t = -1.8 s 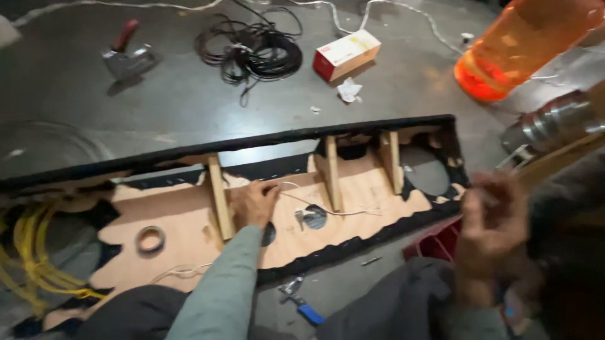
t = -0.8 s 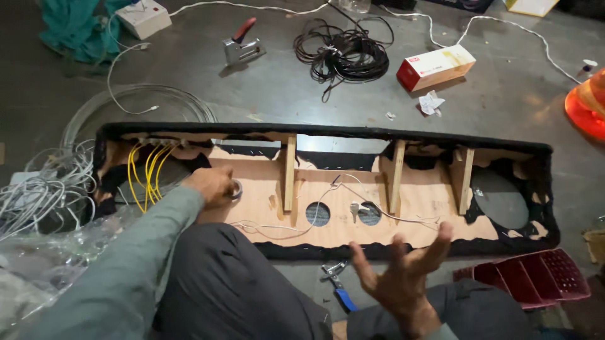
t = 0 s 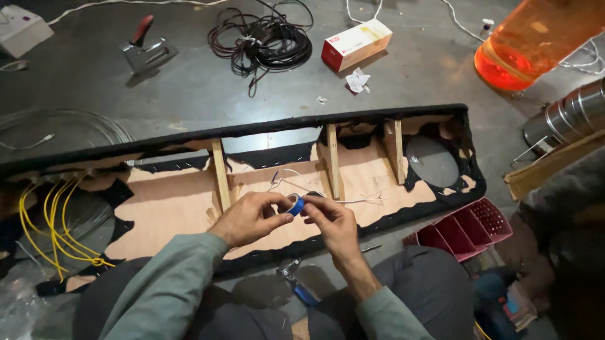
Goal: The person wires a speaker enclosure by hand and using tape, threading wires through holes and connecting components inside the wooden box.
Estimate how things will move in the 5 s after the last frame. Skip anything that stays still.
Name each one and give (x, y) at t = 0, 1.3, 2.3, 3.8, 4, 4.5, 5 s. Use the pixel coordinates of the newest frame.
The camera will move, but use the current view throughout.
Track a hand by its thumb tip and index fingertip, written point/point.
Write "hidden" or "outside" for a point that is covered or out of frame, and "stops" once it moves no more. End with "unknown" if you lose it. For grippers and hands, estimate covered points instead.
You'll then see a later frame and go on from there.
blue tape roll: (294, 205) (287, 198) (286, 212) hidden (195, 181) (188, 193) (188, 193)
strip of blue tape: hidden (302, 218) hidden (337, 208) (313, 189) (300, 209) (303, 213)
left hand: (291, 218)/(292, 210) (287, 211)/(277, 208) (299, 226)/(283, 229) (207, 177)/(196, 186) (196, 188)/(189, 186) (273, 194)/(266, 174) (297, 198)/(295, 194)
right hand: (307, 208)/(303, 198) (314, 222)/(313, 230) (302, 239)/(289, 224) (344, 219)/(334, 207) (318, 193)/(308, 187) (308, 222)/(316, 175) (308, 229)/(314, 177)

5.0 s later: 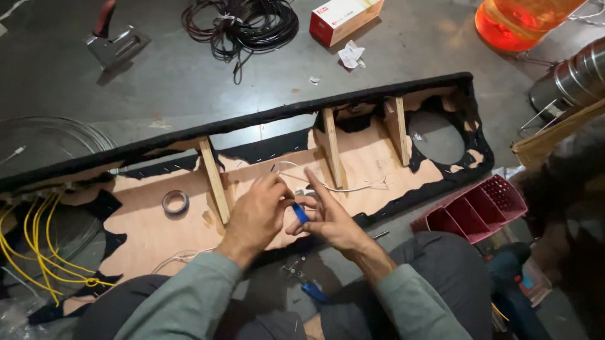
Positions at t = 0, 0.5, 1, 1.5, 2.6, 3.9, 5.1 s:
strip of blue tape: (300, 213) (296, 204) (303, 191) (284, 165) (289, 148) (289, 182) (284, 173)
left hand: (290, 201)/(289, 197) (294, 205)/(290, 201) (268, 179)/(267, 164) (268, 179)/(271, 165) (272, 177)/(271, 168) (273, 174)/(271, 170) (277, 177)/(270, 171)
right hand: (306, 230)/(307, 174) (301, 214)/(296, 199) (306, 196)/(304, 195) (281, 175)/(283, 166) (286, 154)/(287, 154) (275, 178)/(282, 180) (279, 176)/(281, 170)

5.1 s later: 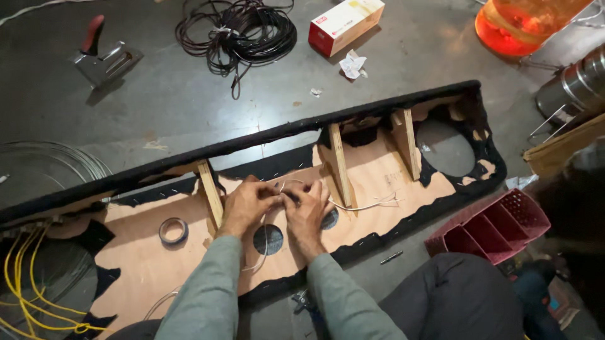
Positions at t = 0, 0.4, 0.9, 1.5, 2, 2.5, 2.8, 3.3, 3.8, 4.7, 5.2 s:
strip of blue tape: (288, 194) (287, 191) (275, 187) (274, 189) (262, 193) (267, 192) (265, 190) (289, 190) (280, 188) (276, 190) (274, 189)
left hand: (281, 198)/(273, 192) (280, 195)/(273, 194) (271, 193)/(269, 191) (269, 195)/(269, 185) (269, 194)/(250, 183) (271, 194)/(263, 197) (270, 194)/(262, 194) (275, 190)/(271, 195) (275, 195)/(270, 191) (273, 193)/(269, 191) (270, 197)/(263, 185)
right hand: (283, 197)/(285, 190) (290, 197)/(296, 182) (277, 197)/(278, 191) (276, 197)/(278, 194) (273, 196)/(276, 192) (276, 191)/(279, 187) (274, 198)/(278, 191) (282, 191)/(285, 183) (284, 191)/(281, 189) stops

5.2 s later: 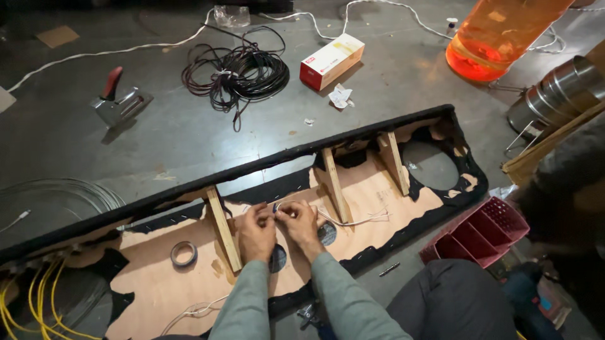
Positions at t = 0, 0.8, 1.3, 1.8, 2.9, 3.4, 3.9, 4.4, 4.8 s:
left hand: (272, 216)/(265, 205) (280, 216)/(270, 218) (276, 218)/(272, 219) (282, 212)/(279, 215) (281, 214)/(274, 218) (276, 221)/(270, 215) (281, 216)/(277, 210) (279, 215)/(264, 209) (277, 212)/(270, 211)

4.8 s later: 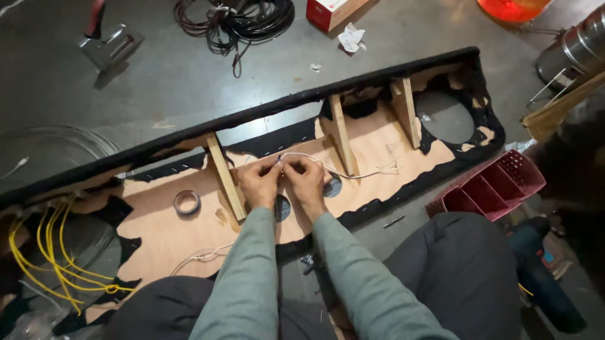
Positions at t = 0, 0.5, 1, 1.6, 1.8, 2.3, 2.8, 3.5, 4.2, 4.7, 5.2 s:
strip of blue tape: (280, 160) (284, 159) (286, 159) (282, 157) (284, 160) (287, 160) (288, 160) (280, 163) (278, 165) (212, 126) (212, 126)
thin white wire: (285, 155) (289, 153) (291, 157) (286, 154) (292, 154) (292, 152) (292, 152) (289, 154) (282, 160) (216, 123) (216, 123)
left hand: (279, 164)/(272, 163) (279, 160)/(278, 160) (285, 164)/(279, 163) (281, 167)/(274, 163) (277, 166)/(265, 158) (288, 168)/(283, 163) (283, 162)/(279, 161) (279, 167)/(263, 159) (279, 171)/(272, 161) (184, 207)/(184, 189) (184, 201)/(182, 195)
right hand: (284, 165)/(285, 161) (288, 162)/(290, 158) (291, 162)/(287, 162) (284, 164)/(284, 159) (272, 168)/(288, 166) (292, 162)/(290, 159) (292, 161)/(292, 156) (280, 166)/(287, 163) (284, 165)/(285, 164) (318, 255)/(308, 205) (325, 240)/(318, 199)

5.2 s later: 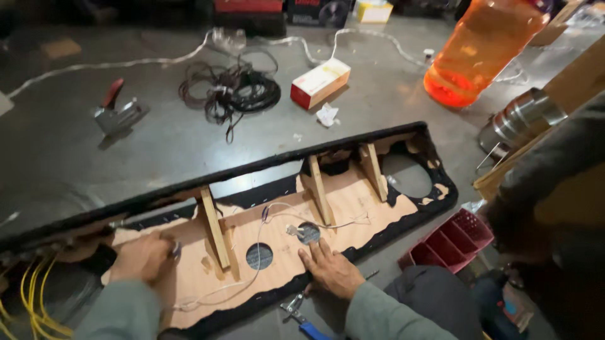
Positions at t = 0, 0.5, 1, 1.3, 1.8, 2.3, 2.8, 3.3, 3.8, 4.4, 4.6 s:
blue tape roll: (174, 249) (178, 228) (213, 240) (203, 251) (211, 272) (214, 275) (220, 275) (201, 288) (209, 281) (225, 265) (223, 267)
wooden speaker enclosure: (244, 229) (280, 191) (211, 207) stops
blue-handled wire stripper: (302, 320) (361, 246) (298, 238) stops
left hand: (172, 254)/(171, 249) (183, 240)/(175, 237) (217, 253)/(217, 246) (211, 265)/(215, 256) (213, 283)/(218, 267) (221, 284)/(222, 271) (221, 285)/(225, 274) (220, 296)/(216, 288) (222, 290)/(219, 284) (234, 276)/(224, 271) (229, 272)/(220, 269)
right hand: (309, 292)/(302, 251) (360, 206)/(349, 193) (259, 248)/(256, 239) (223, 254)/(222, 237) (236, 265)/(238, 260) (231, 294)/(232, 300) (226, 305)/(229, 312) (262, 270)/(258, 272) (238, 294)/(227, 276) (243, 268)/(238, 257) (239, 275)/(232, 263)

